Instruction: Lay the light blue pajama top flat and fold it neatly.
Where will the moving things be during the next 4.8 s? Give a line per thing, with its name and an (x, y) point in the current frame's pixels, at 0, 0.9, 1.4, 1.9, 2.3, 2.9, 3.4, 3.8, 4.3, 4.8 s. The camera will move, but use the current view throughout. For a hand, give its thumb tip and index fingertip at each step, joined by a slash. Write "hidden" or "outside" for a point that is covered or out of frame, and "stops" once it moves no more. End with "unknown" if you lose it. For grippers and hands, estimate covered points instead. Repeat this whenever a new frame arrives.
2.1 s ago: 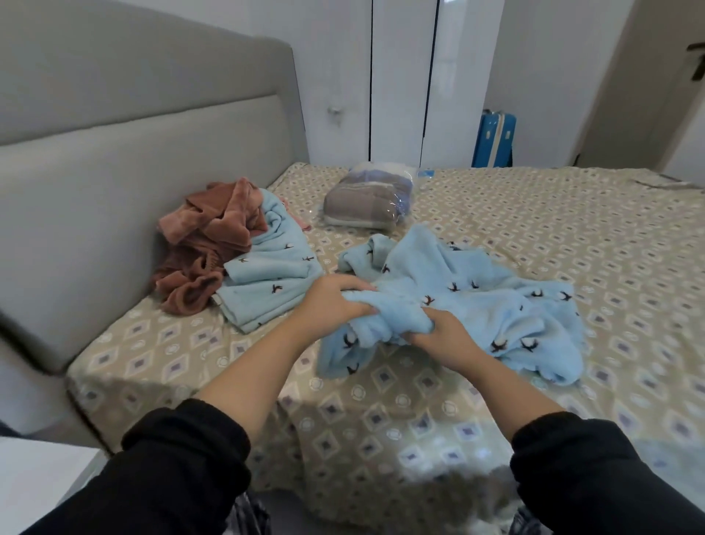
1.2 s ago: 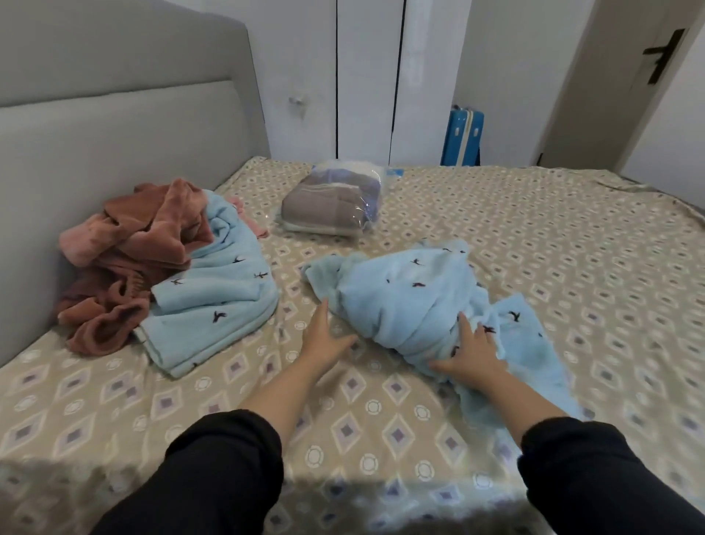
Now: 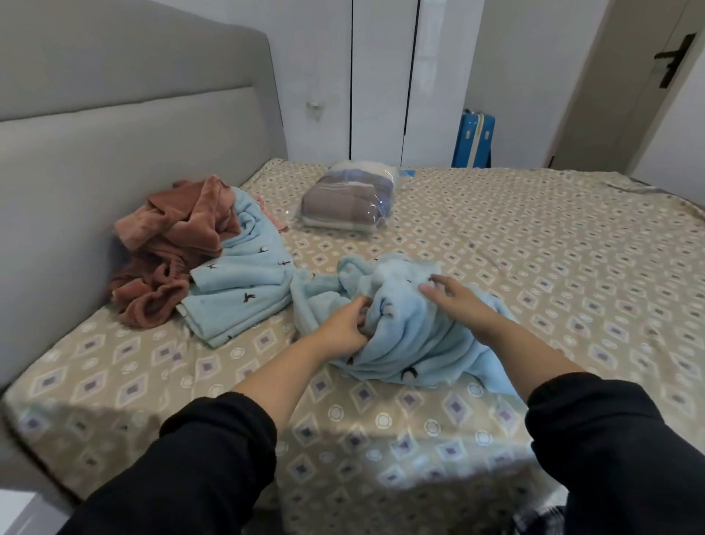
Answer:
light blue fleece pajama top: (402, 325) (400, 328) (415, 341) (416, 352) (420, 328) (444, 185) (445, 189) (406, 271) (401, 353) (393, 349)
left hand: (378, 339)/(381, 311) (366, 334)/(364, 327) (343, 355)/(335, 350) (391, 305)/(371, 316) (381, 257)/(391, 258) outside outside (256, 105)/(278, 80) (364, 353)/(359, 327) (316, 387)/(324, 349)
right hand: (416, 284)/(427, 274) (389, 269)/(413, 243) (525, 323)/(527, 322) (443, 306)/(469, 290) (469, 275)/(463, 271) outside outside (544, 120)/(556, 50) (424, 351)/(439, 333) (387, 366)/(390, 341)

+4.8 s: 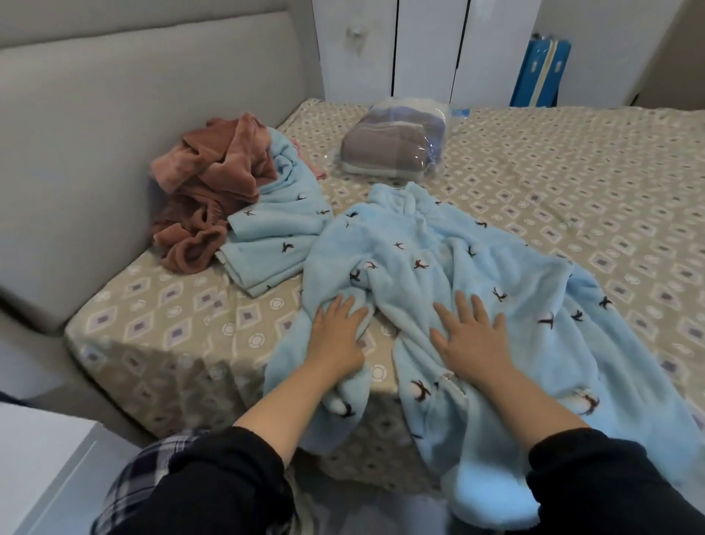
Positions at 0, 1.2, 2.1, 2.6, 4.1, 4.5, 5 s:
light blue fleece pajama top: (441, 309) (416, 336) (417, 322) (426, 305) (455, 286) (448, 283) (455, 286)
left hand: (356, 343)/(366, 305) (292, 337)/(294, 321) (492, 333)/(480, 299) (532, 322)/(521, 284) (552, 309)/(576, 274) (555, 309)/(576, 280) (590, 308)/(603, 283)
right hand: (434, 327)/(437, 301) (490, 331)/(492, 294) (633, 336)/(641, 331) (659, 350)/(646, 329) (640, 290)/(653, 282) (683, 277)/(685, 285) outside

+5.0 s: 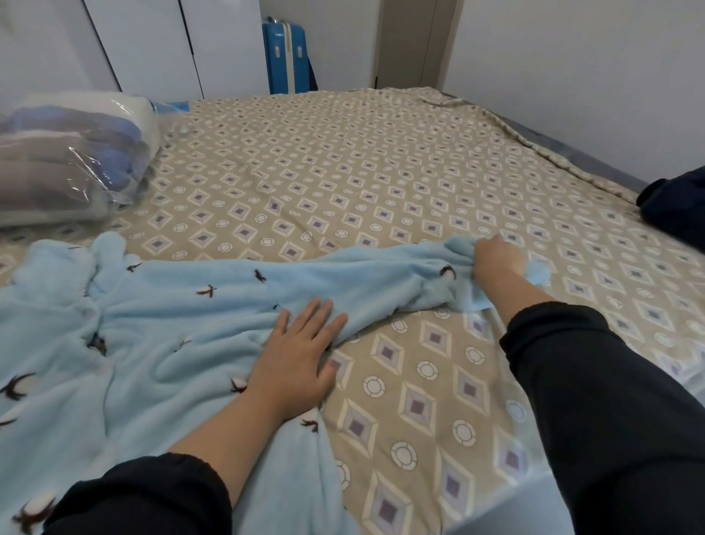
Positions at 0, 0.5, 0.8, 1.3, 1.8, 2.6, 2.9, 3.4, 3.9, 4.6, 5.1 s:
light blue fleece pajama top: (165, 386) (157, 383) (141, 409) (157, 471) (142, 432) (173, 343) (179, 382) (136, 440) outside outside outside
left hand: (332, 358)/(344, 310) (321, 351)/(323, 308) (317, 355)/(298, 309) (127, 433)/(143, 378) outside (29, 219)/(29, 213) (76, 288)/(65, 256) (139, 482)/(135, 424) outside outside outside
right hand: (489, 267)/(490, 254) (395, 264)/(396, 239) (371, 293)/(389, 269) (219, 350)/(237, 316) (165, 273)/(187, 253) (205, 198)/(210, 192) (202, 268)/(222, 239) (216, 435)/(228, 384) outside outside outside

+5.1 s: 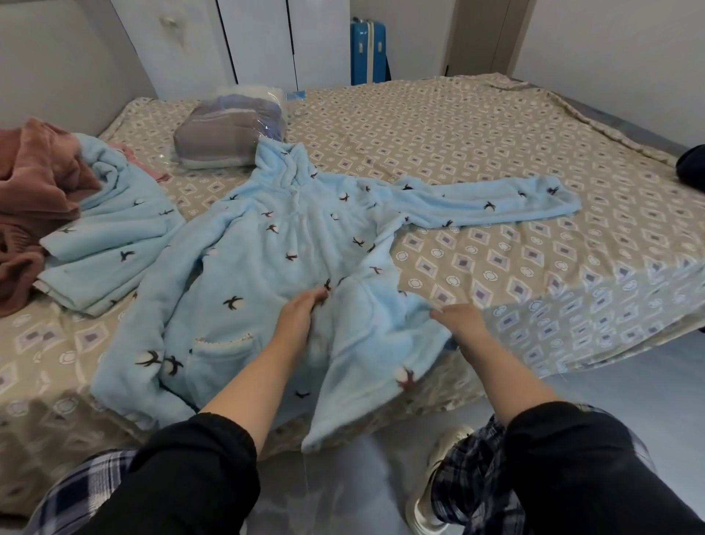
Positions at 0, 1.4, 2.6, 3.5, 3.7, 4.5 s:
left hand: (323, 296)/(332, 294) (301, 313)/(315, 310) (301, 332)/(304, 303) (188, 365)/(160, 359) (214, 363)/(212, 361) (188, 370)/(186, 342)
right hand: (431, 315)/(444, 326) (426, 305)/(447, 319) (387, 306)/(395, 283) (294, 325)/(296, 297) (305, 304)/(302, 293) (309, 305)/(307, 290)

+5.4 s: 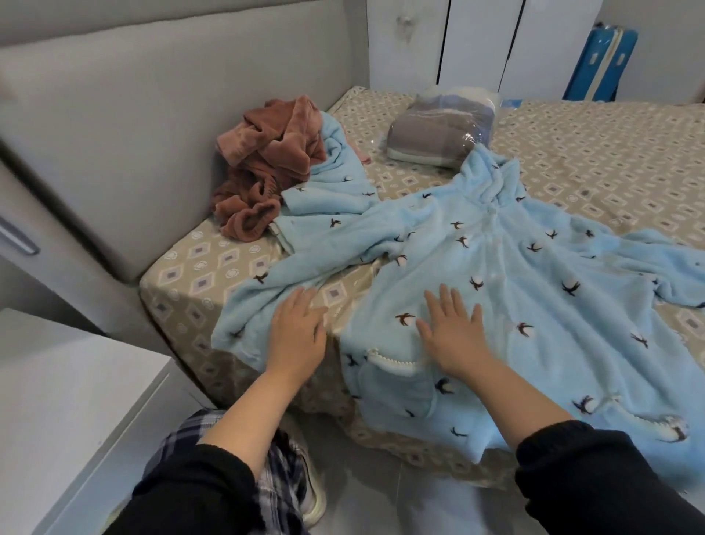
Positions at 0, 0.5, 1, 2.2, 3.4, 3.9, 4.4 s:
light blue fleece pajama top: (501, 303) (493, 302) (505, 301) (516, 313) (519, 311) (521, 302) (518, 301)
left hand: (319, 321)/(323, 301) (222, 307)/(219, 302) (335, 334)/(333, 299) (394, 311)/(378, 288) (472, 339)/(488, 337) (412, 275)/(412, 268) (380, 258)/(366, 243)
right hand: (419, 320)/(431, 293) (402, 327)/(410, 300) (488, 296)/(473, 301) (609, 366)/(657, 334) (635, 392)/(651, 393) (522, 314)/(534, 294) (533, 319)/(552, 302)

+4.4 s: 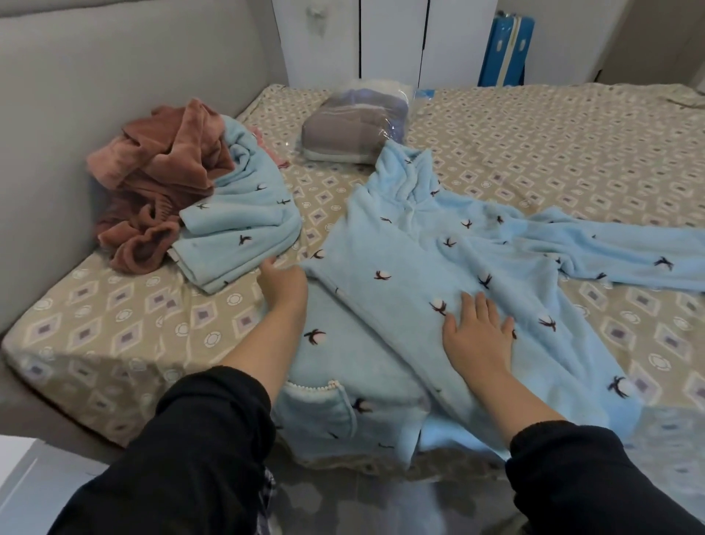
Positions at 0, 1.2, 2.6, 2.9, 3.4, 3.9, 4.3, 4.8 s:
light blue fleece pajama top: (435, 298) (411, 290) (434, 290) (438, 296) (431, 312) (427, 308) (426, 311) (431, 305)
left hand: (291, 273)/(276, 258) (320, 275)/(294, 253) (317, 279)/(302, 253) (308, 292)/(296, 265) (267, 345)/(257, 349) (269, 373)/(265, 378) (271, 388)/(277, 386) (297, 363)/(303, 324)
right hand: (451, 314)/(468, 292) (372, 212)/(391, 213) (365, 297)/(370, 269) (385, 306)/(391, 278) (403, 333)/(407, 302) stops

